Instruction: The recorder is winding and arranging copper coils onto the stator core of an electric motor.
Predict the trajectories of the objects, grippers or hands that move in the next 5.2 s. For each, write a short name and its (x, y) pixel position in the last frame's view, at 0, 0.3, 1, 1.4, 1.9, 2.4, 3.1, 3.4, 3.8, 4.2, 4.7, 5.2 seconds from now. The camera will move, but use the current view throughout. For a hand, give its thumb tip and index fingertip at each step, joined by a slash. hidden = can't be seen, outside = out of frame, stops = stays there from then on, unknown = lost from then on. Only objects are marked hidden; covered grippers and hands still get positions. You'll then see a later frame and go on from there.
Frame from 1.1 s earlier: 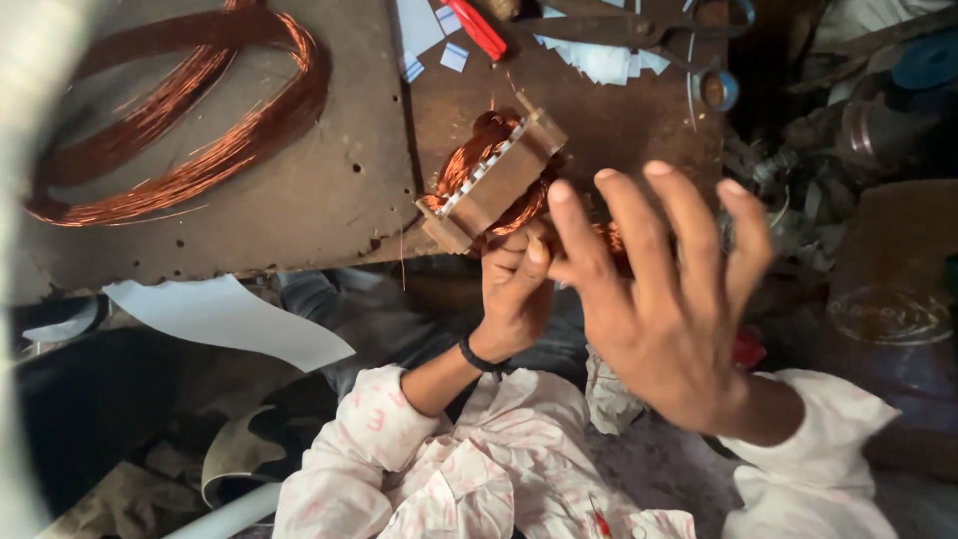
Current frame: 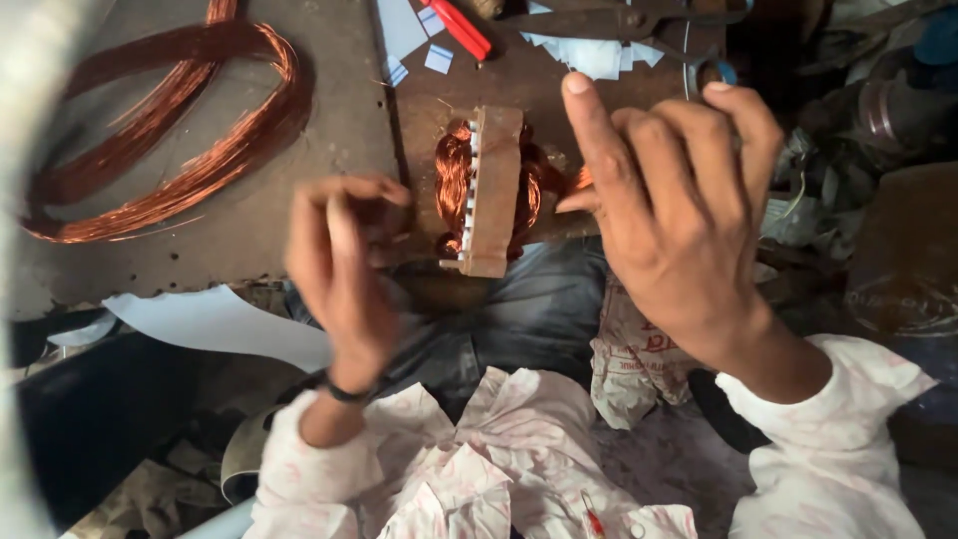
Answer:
stator core with copper windings: (491, 192) (495, 193) (489, 190) (493, 187) (496, 187) (483, 187) (516, 175) (505, 171) (502, 165) (496, 163) (500, 163) (492, 159)
small copper wire coil: (569, 183) (563, 184) (553, 180) (568, 189) (586, 199) (577, 167) (593, 161) (594, 174) (591, 167) (591, 172) (579, 182) (572, 178)
left hand: (371, 244)/(371, 179) (451, 205)/(464, 217) (270, 409)/(325, 385) (458, 226)/(467, 228) (474, 240)/(495, 217) (432, 232)/(445, 234) (462, 206)/(464, 199) (444, 174)/(465, 150) (446, 162)/(469, 131) (430, 173)/(454, 146) (444, 182)/(454, 157) (415, 184)/(434, 160)
right hand: (597, 168)/(583, 97) (558, 180)/(563, 94) (559, 184)/(561, 105) (599, 163)/(561, 111) (583, 262)/(567, 240) (563, 188)/(568, 187) (551, 195)/(567, 197) (565, 184)/(552, 166) (561, 187)/(563, 180) (540, 188)/(542, 178) (537, 192)/(540, 188) (521, 200)/(529, 189)

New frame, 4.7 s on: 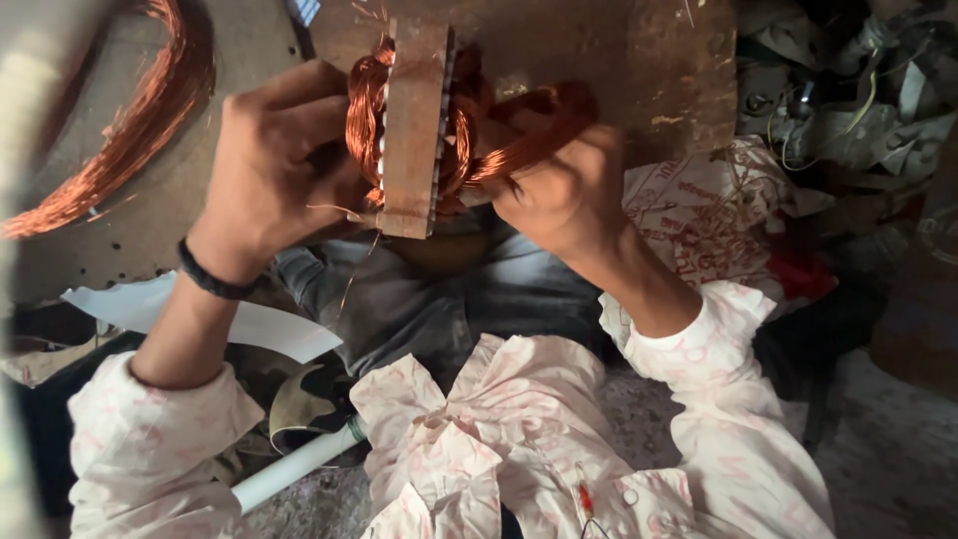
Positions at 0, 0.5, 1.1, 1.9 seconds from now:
left hand: (368, 157)/(374, 126) (336, 164)/(349, 132) (356, 157)/(361, 128) (386, 191)/(378, 140)
right hand: (490, 151)/(489, 146) (467, 165)/(473, 151) (466, 170)/(486, 148) (463, 127)/(470, 88)

